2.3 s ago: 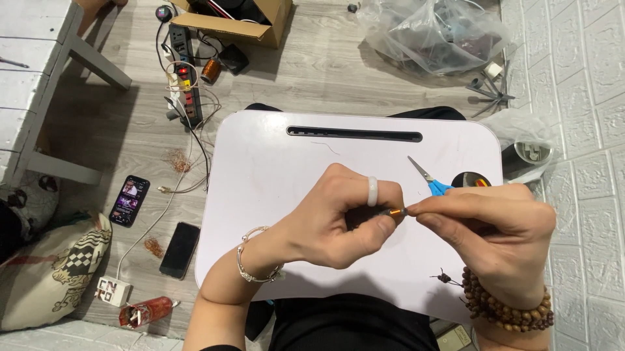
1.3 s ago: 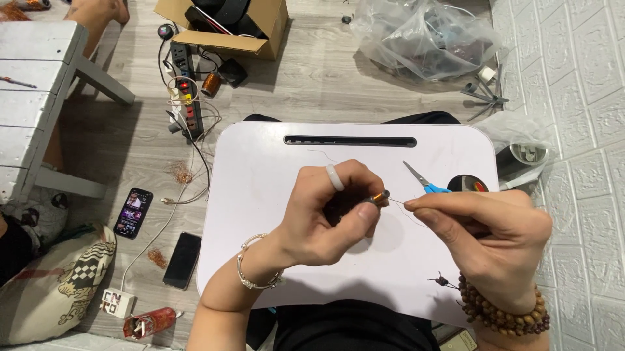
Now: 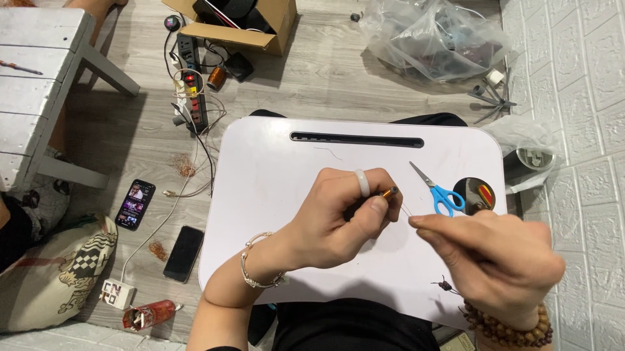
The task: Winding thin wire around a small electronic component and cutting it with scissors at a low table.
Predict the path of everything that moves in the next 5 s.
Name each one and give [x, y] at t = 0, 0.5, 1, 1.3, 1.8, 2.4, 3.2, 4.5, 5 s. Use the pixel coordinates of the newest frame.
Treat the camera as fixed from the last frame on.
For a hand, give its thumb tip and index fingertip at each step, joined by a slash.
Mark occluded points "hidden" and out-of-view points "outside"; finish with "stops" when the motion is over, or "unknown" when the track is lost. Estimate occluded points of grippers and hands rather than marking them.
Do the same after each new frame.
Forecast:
small rod component with copper coils: [384, 196] [412, 209] [416, 235] [411, 236] [413, 241] [392, 236] [398, 218] [397, 234] [392, 240]
thin wire strand: [406, 212] [430, 218] [407, 182] [402, 183] [394, 184] [397, 185] [400, 185] [376, 191] [367, 194]
left hand: [380, 206]/[392, 221] [399, 223]/[421, 206] [407, 246]/[377, 247] [406, 251]/[391, 237] [408, 250]/[396, 237] [385, 254]/[388, 238] [403, 231]/[405, 212] [378, 248]/[406, 243] [376, 257]/[398, 254]
right hand: [418, 230]/[422, 218] [415, 246]/[414, 239] [410, 223]/[418, 219] [416, 221]/[424, 213] [414, 224]/[419, 211] [419, 229]/[417, 220] [411, 213]/[415, 226] [420, 226]/[415, 221] [414, 236]/[406, 229]

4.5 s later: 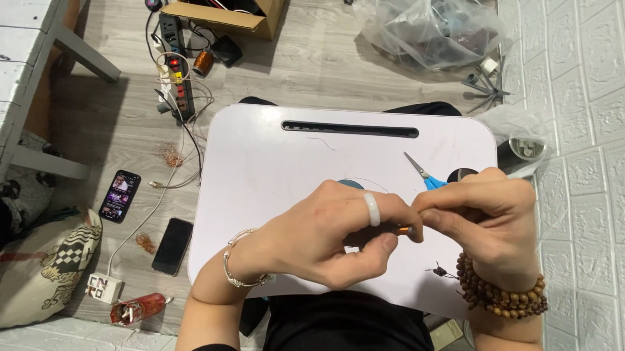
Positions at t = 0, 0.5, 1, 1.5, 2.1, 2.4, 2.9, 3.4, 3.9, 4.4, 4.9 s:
small rod component with copper coils: [400, 230] [395, 237] [382, 232] [387, 205] [394, 175] [398, 190] [407, 227] [415, 247] [396, 241] [391, 226] [401, 220]
thin wire strand: [376, 184] [366, 187] [384, 199] [400, 209] [397, 184] [402, 202] [412, 176] [399, 178] [384, 184] [384, 188] [395, 196]
left hand: [380, 245]/[409, 240] [377, 254]/[400, 252] [373, 251]/[400, 223] [384, 197]/[409, 170] [378, 200]/[411, 166] [377, 210]/[399, 172] [394, 243]/[421, 204] [393, 256]/[406, 241] [378, 251]/[398, 231] [367, 242]/[404, 232] [382, 239]/[419, 227]
right hand: [421, 221]/[417, 216] [415, 232]/[407, 224] [414, 232]/[408, 224] [404, 199]/[397, 194] [413, 205]/[409, 194] [413, 219]/[409, 213] [414, 204]/[422, 226] [410, 231]/[411, 224] [412, 215]/[410, 212] [417, 227]/[414, 220] [426, 234]/[423, 222]

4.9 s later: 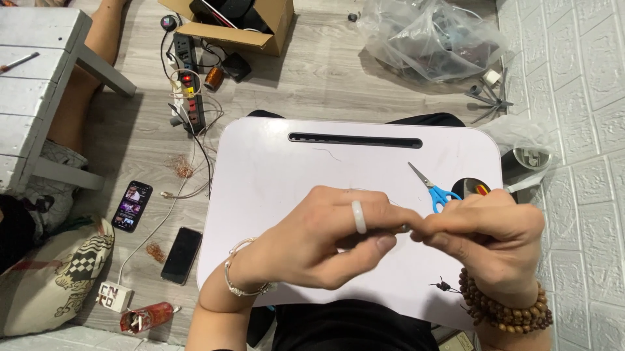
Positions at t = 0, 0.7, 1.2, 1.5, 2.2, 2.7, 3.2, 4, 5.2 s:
small rod component with copper coils: [401, 228] [404, 197] [394, 209] [403, 207] [394, 217] [393, 223] [390, 222] [411, 216] hidden
thin wire strand: [397, 206] [413, 217] [410, 229] [414, 231] [407, 240] [408, 243] [407, 247] [418, 236] [412, 192]
left hand: [384, 246]/[418, 235] [393, 220]/[428, 186] [392, 232]/[432, 202] [399, 227]/[430, 199] [392, 231]/[415, 222] [388, 237]/[416, 237] [388, 236]/[404, 240] [399, 236]/[448, 208] [407, 258]/[433, 235]
right hand: [428, 242]/[424, 231] [427, 244]/[426, 235] [425, 259]/[425, 248] [424, 261]/[425, 245] [421, 269]/[419, 253] [421, 271]/[421, 255] [420, 274]/[418, 255] [418, 267]/[416, 256] [408, 240]/[417, 234]

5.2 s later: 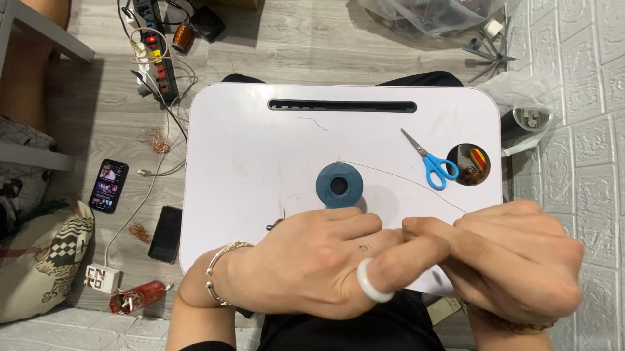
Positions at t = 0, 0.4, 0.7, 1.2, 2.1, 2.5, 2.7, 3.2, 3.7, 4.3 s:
small rod component with copper coils: hidden hidden [408, 264] [370, 238] [326, 173] [326, 181] [327, 195] [356, 201] [356, 206] [352, 173]
thin wire strand: [410, 180] [400, 180] [386, 190] [405, 205] [374, 175] [376, 181] [380, 190] [384, 187] [383, 193] [385, 180]
left hand: [405, 260]/[435, 235] [399, 267]/[419, 256] [405, 271]/[394, 257] [358, 262]/[382, 238] [330, 184]/[341, 168] [321, 195]/[334, 178] [330, 208]/[338, 188] [347, 216]/[355, 200] [353, 214]/[343, 201] [349, 184]/[364, 153]
right hand: [406, 235]/[416, 229] [414, 244]/[411, 230] [412, 238]/[404, 231] [410, 240]/[407, 230] [362, 212]/[353, 202] [361, 224]/[352, 215] [362, 236]/[355, 232] [364, 237]/[352, 235] [359, 248]/[349, 246] [366, 215]/[354, 208]

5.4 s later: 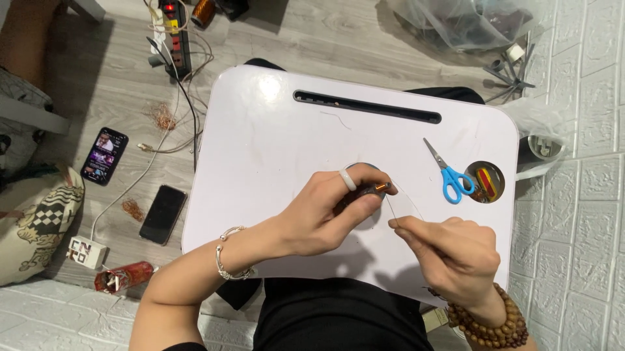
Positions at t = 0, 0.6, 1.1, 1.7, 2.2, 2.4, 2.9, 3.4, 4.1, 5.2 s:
small rod component with copper coils: [375, 189] [391, 193] [399, 211] [403, 223] [408, 231] [409, 231] [407, 230] [396, 227] [384, 215] [392, 211]
thin wire strand: [393, 209] [425, 205] [420, 202] [420, 172] [416, 173] [414, 171] [406, 171] [401, 175] [414, 198] [424, 200]
left hand: [373, 203]/[390, 189] [382, 208]/[404, 182] [398, 217]/[407, 194] [399, 226]/[404, 212] [405, 235]/[406, 222] [406, 235]/[409, 221] [401, 236]/[405, 219] [390, 232]/[393, 219] [380, 228]/[384, 226] [381, 223]/[386, 209]
right hand: [401, 232]/[397, 223] [390, 245]/[385, 235] [386, 242]/[380, 236] [417, 214]/[413, 204] [413, 218]/[413, 212] [415, 210]/[414, 201] [413, 212]/[412, 203] [411, 207]/[409, 199] [399, 236]/[393, 226] [403, 238]/[399, 234]

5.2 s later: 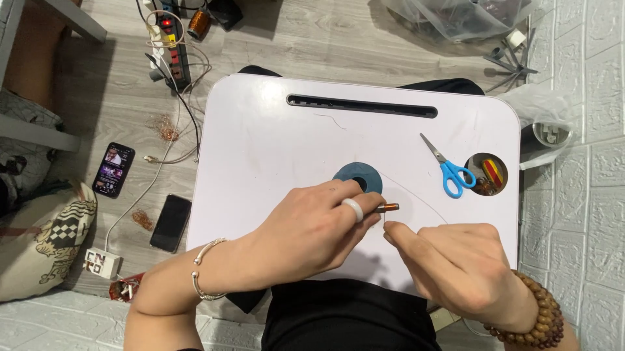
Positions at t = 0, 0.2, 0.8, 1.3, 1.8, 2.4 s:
small rod component with copper coils: [384, 208] [380, 218] [381, 230] [382, 232] stops
thin wire strand: [416, 195] [409, 182] [397, 178] [391, 184] stops
left hand: [372, 220]/[378, 205] [372, 224]/[371, 211] [373, 235]/[369, 221] [374, 240]/[369, 231] [371, 239]/[372, 231] [371, 245]/[381, 238]
right hand: [397, 235]/[391, 231] [392, 228]/[389, 222] [393, 217]/[386, 210] [393, 221]/[386, 211] [396, 220]/[389, 212] [390, 221]/[387, 213]

